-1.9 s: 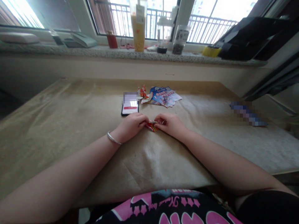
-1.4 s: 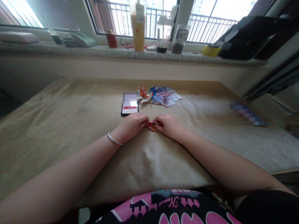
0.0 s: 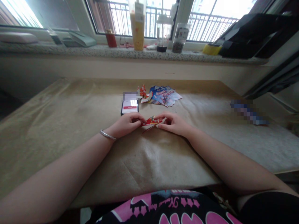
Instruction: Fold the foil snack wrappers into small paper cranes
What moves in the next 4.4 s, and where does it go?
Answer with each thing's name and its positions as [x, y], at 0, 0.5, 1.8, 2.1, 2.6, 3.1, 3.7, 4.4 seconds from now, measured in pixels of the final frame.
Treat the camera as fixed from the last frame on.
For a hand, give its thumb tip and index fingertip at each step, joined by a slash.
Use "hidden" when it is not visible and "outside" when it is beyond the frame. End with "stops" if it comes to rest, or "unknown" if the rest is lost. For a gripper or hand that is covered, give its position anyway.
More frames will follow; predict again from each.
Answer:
left hand: [142, 122]/[145, 124] [148, 125]/[146, 125] [144, 124]/[146, 125] [143, 125]/[144, 126] [142, 126]/[146, 125] [148, 128]/[154, 123] [149, 128]/[155, 123] [146, 127]/[154, 127]
right hand: [158, 126]/[154, 121] [158, 124]/[155, 122] [158, 125]/[158, 125] [159, 126]/[159, 126] [163, 125]/[161, 126] [163, 121]/[159, 121] [157, 127]/[154, 124] [156, 126]/[151, 120]

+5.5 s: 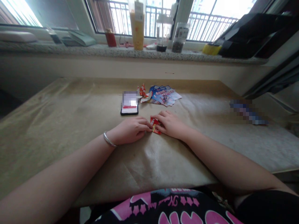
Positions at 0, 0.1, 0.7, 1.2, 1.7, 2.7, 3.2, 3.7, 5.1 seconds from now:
red and white folded snack wrapper: [156, 126] [156, 126] [156, 125] [153, 121] [150, 119] [150, 122] [151, 120] stops
left hand: [145, 131]/[154, 133] [145, 130]/[153, 133] [148, 133]/[154, 127] [144, 126]/[149, 117] [142, 119]/[145, 113] [149, 122]/[149, 117] [151, 123]/[148, 116] [150, 121]/[149, 118] [148, 119]/[148, 118]
right hand: [155, 126]/[152, 118] [156, 130]/[153, 118] [158, 135]/[153, 119] [161, 123]/[158, 121] [157, 123]/[155, 119] [154, 121]/[154, 122] [152, 120]/[153, 119] [152, 120]/[154, 117] [154, 120]/[153, 120]

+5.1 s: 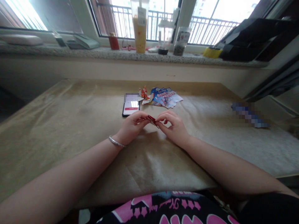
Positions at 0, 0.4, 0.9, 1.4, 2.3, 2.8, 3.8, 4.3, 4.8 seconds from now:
red and white folded snack wrapper: [152, 120] [152, 119] [153, 121] [153, 123] [153, 126] [151, 127] [154, 121] [152, 122] [152, 123]
left hand: [151, 121]/[151, 120] [150, 121]/[152, 120] [151, 123]/[152, 122] [149, 125]/[152, 124] [153, 122]/[152, 120] [151, 120]/[151, 121] [153, 124]/[152, 125] [150, 124]/[147, 122] [150, 126]/[149, 128]
right hand: [157, 123]/[156, 123] [157, 121]/[157, 119] [159, 122]/[157, 123] [158, 123]/[159, 124] [158, 122]/[153, 123] [154, 125]/[152, 123] [155, 122]/[158, 117] [154, 125]/[155, 119] [154, 124]/[153, 124]

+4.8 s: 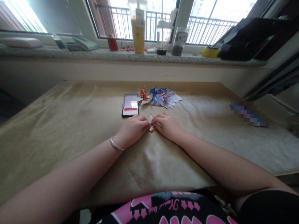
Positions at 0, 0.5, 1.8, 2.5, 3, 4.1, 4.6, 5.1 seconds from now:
left hand: [149, 127]/[148, 128] [153, 128]/[149, 127] [147, 133]/[149, 130] [145, 128]/[145, 129] [147, 126]/[143, 127] [147, 125]/[149, 120] [146, 123]/[149, 122] [145, 123]/[150, 123]
right hand: [153, 125]/[152, 125] [151, 119]/[150, 117] [153, 125]/[152, 118] [155, 125]/[154, 121] [155, 123]/[155, 120] [155, 125]/[154, 120] [155, 121]/[154, 122] [157, 122]/[152, 123]

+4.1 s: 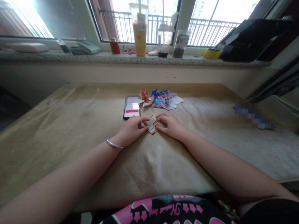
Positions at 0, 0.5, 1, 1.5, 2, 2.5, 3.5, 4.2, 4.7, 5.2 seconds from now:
left hand: [148, 128]/[150, 122] [147, 125]/[150, 124] [147, 126]/[151, 126] [147, 127]/[151, 128] [146, 126]/[151, 126] [146, 129]/[152, 128] [146, 130]/[152, 127] [145, 133]/[152, 127] [141, 132]/[149, 129] [141, 132]/[147, 130]
right hand: [156, 127]/[155, 123] [156, 123]/[155, 124] [158, 125]/[154, 126] [158, 126]/[153, 127] [158, 126]/[154, 125] [158, 126]/[153, 126] [158, 126]/[156, 126] [158, 130]/[154, 129] [159, 129]/[155, 129] [161, 128]/[159, 130]

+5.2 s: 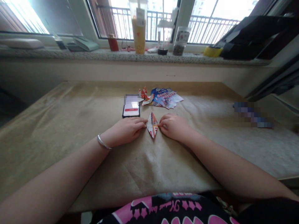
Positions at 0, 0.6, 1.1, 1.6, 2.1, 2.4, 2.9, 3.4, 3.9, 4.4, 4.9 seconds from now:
left hand: [140, 130]/[147, 129] [147, 133]/[151, 132] [145, 131]/[154, 126] [145, 129]/[147, 127] [145, 129]/[145, 127] [146, 129]/[148, 127] [146, 129]/[146, 126] [147, 130]/[148, 127] [147, 128]/[149, 128] [148, 131]/[152, 132] [148, 134]/[154, 135]
right hand: [161, 127]/[159, 128] [157, 128]/[153, 122] [159, 128]/[158, 129] [160, 128]/[159, 127] [157, 129]/[157, 127] [157, 129]/[155, 129] [156, 131]/[156, 130] [156, 132]/[155, 130] [158, 128]/[156, 126] [158, 129]/[156, 130] [159, 130]/[156, 132]

